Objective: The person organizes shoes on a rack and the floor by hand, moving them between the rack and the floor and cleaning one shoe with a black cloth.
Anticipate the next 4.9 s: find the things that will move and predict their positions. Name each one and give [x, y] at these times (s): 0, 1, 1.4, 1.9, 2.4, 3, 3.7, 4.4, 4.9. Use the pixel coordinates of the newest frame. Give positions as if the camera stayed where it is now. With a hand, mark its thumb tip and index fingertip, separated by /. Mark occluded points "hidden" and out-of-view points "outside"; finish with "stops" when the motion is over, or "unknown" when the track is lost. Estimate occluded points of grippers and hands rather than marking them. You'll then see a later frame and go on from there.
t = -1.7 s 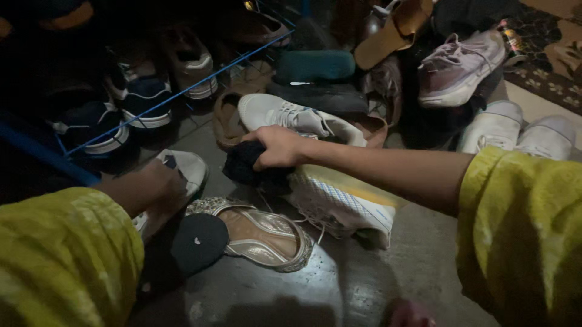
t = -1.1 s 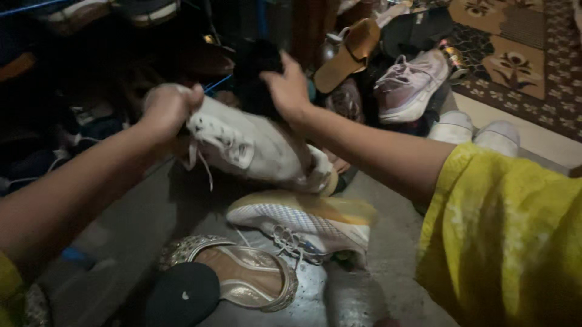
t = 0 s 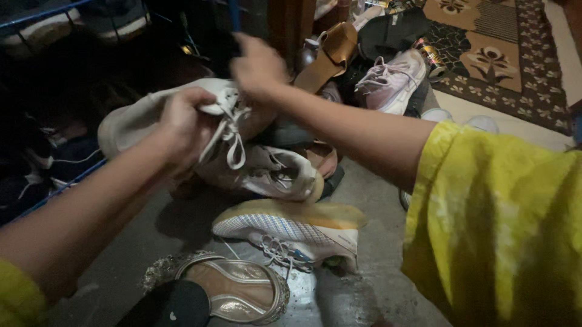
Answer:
black cloth: [221, 53] [187, 103] [208, 75] [229, 236] stops
off-white lace-up sneaker: [177, 114] [164, 71] [173, 56] [187, 96] [193, 73] [187, 53] [172, 81] stops
left hand: [205, 90]/[232, 88] [120, 59]/[157, 59] [124, 54]/[156, 35] [149, 78]/[171, 55] [170, 69]/[190, 53] [146, 48]/[179, 47] [139, 68]/[160, 72] [157, 85]/[162, 93] [177, 100]/[172, 103]
right hand: [241, 64]/[237, 33] [215, 103]/[209, 66] [212, 111]/[226, 71] [188, 181]/[202, 122] [207, 115]/[214, 103] [186, 76]/[202, 59] [193, 80]/[195, 60] [189, 94]/[190, 90] [193, 116]/[182, 87]

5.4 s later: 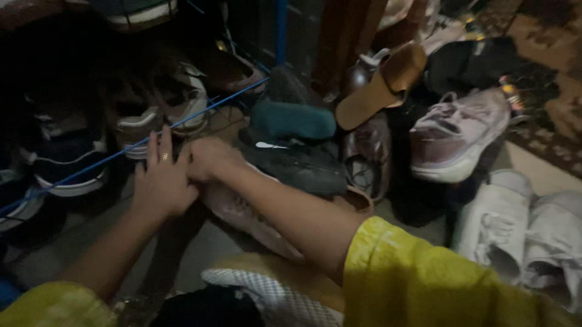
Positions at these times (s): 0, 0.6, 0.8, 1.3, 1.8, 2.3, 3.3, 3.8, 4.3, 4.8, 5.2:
black cloth: [207, 309] [207, 309] outside outside outside outside [95, 223] outside outside [42, 260] [250, 220]
gold sequined flat shoe: hidden outside outside outside outside outside [142, 320] [147, 270] outside [85, 307] [9, 286]
left hand: [197, 182]/[182, 137] [153, 307]/[157, 298] outside outside/[25, 326] outside outside [154, 236]/[178, 214] [234, 232]/[235, 213] [158, 208]/[157, 190] [102, 213]/[104, 194] [37, 195]/[61, 210]
right hand: [193, 172]/[194, 142] [175, 319]/[156, 271] outside/[163, 318] outside outside outside [140, 150]/[152, 105] [36, 236]/outside [126, 179]/[41, 147] [155, 320]/[148, 312] [238, 158]/[253, 153]

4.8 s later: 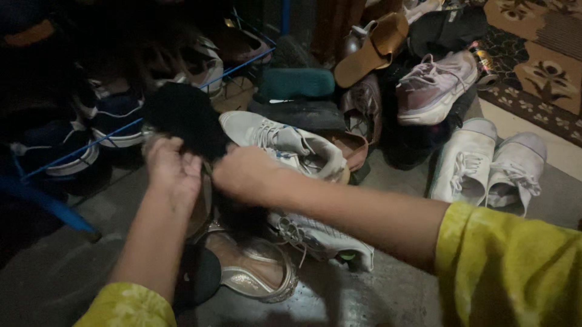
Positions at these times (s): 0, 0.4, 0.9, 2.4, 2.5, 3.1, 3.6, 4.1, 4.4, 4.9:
black cloth: [189, 123] [289, 123] [255, 225] stops
gold sequined flat shoe: [186, 182] [164, 144] [189, 126] hidden hidden hidden hidden hidden hidden hidden
black Nike sneaker: [298, 114] [298, 114] [298, 114] [298, 114] [298, 114] [298, 114] [298, 109] [270, 93] [258, 68] [251, 68]
left hand: [174, 139]/[172, 127] [146, 114]/[158, 126] [127, 78]/[149, 65] [250, 104]/[233, 94] [267, 114]/[249, 97] [290, 154]/[292, 105] [257, 157]/[271, 117] [263, 114]/[246, 74] [238, 67]/[223, 70] [221, 27]/[232, 48]
right hand: [232, 188]/[225, 187] [275, 89]/[282, 90] [225, 206]/[222, 146] [269, 160]/[257, 128] [294, 146]/[290, 110] [298, 154]/[306, 112] [302, 119]/[327, 93] [277, 71]/[293, 59] [284, 103]/[295, 75] [251, 86]/[281, 38]

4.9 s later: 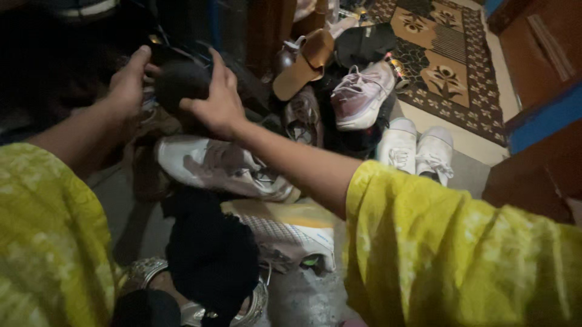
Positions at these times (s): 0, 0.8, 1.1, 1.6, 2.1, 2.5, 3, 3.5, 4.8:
black cloth: [212, 257] [212, 257] [212, 257] [212, 257] [197, 231] outside [220, 140] [208, 160] [226, 135]
black Nike sneaker: [182, 89] [185, 130] [180, 125] [175, 145] [175, 125] [179, 131] [151, 129] [155, 139] [180, 122]
teal insole: hidden [195, 75] [186, 50] [181, 59] [184, 46] [188, 45] [194, 45] hidden hidden
left hand: [138, 48]/[155, 68] [179, 131]/[171, 137] [182, 152]/[169, 157] [171, 162]/[180, 141] [173, 156]/[163, 132] [175, 148]/[162, 121] [153, 91]/[155, 86] [152, 91]/[151, 88] [182, 110]/[160, 97]
right hand: [185, 109]/[211, 56] [168, 196]/[178, 163] [159, 213]/[169, 192] outside/[146, 309] [195, 199]/[182, 199] [202, 8]/[216, 6] [182, 127]/[181, 87] [179, 124]/[181, 100] [196, 87]/[198, 92]

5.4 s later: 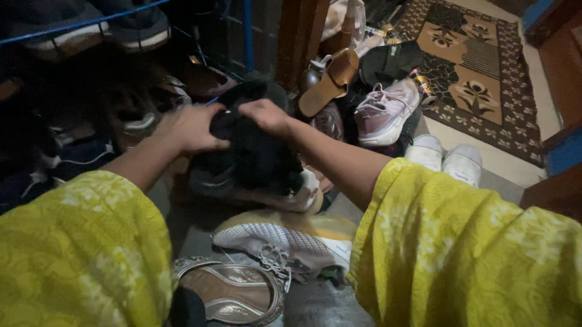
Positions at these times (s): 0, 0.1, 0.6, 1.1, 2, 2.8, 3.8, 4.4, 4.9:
black cloth: [266, 159] [259, 154] [258, 167] [267, 138] [245, 137] [235, 155] [222, 175] [215, 167] [227, 102]
black Nike sneaker: [223, 141] [217, 150] [210, 148] [231, 115] [235, 62] [227, 69] [190, 84] [211, 80] [151, 92]
left hand: [227, 141]/[220, 113] [217, 137]/[216, 113] [203, 115]/[204, 108] [216, 107]/[196, 108] [204, 94]/[202, 107] [195, 110]/[184, 107] [231, 65]/[226, 69] [177, 70]/[196, 69] [191, 84]/[205, 86]
right hand: [242, 107]/[238, 115] [232, 112]/[230, 119] [215, 122]/[236, 111] [240, 93]/[248, 82] [214, 91]/[253, 58] [231, 97]/[236, 74] [237, 87]/[241, 83] [210, 109]/[215, 97] [214, 67]/[204, 44]

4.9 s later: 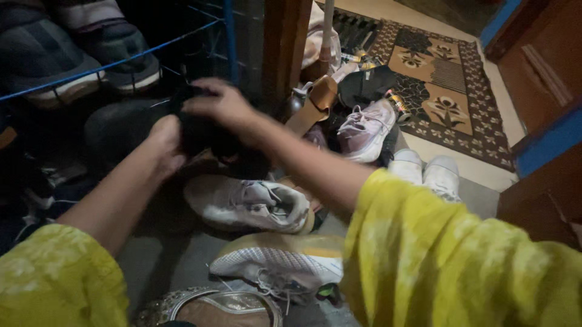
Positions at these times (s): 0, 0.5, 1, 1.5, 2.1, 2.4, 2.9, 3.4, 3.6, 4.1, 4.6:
black cloth: [223, 132] [276, 130] [125, 134] [158, 113] [145, 94] [154, 96] [240, 63] [247, 70] [259, 61] [259, 48] [242, 41]
black Nike sneaker: [150, 127] [194, 123] [189, 112] [178, 124] [195, 113] [203, 113] [209, 95] [211, 97] [220, 89] [213, 80] [207, 75]
left hand: [188, 117]/[201, 118] [214, 134]/[218, 133] [204, 133]/[211, 135] [211, 128]/[219, 132] [214, 117]/[220, 122] [216, 110]/[222, 113] [215, 103]/[222, 106] [224, 103]/[227, 102] [204, 62]/[234, 71] [139, 64]/[211, 67] [127, 67]/[193, 65]
right hand: [210, 101]/[200, 81] [291, 101]/[290, 88] [118, 139]/[92, 127] [155, 109]/[145, 96] [137, 85]/[136, 62] [156, 84]/[151, 53] [225, 60]/[236, 46] [252, 70]/[236, 44] [265, 51]/[267, 26] [267, 33]/[266, 15] [256, 5]/outside

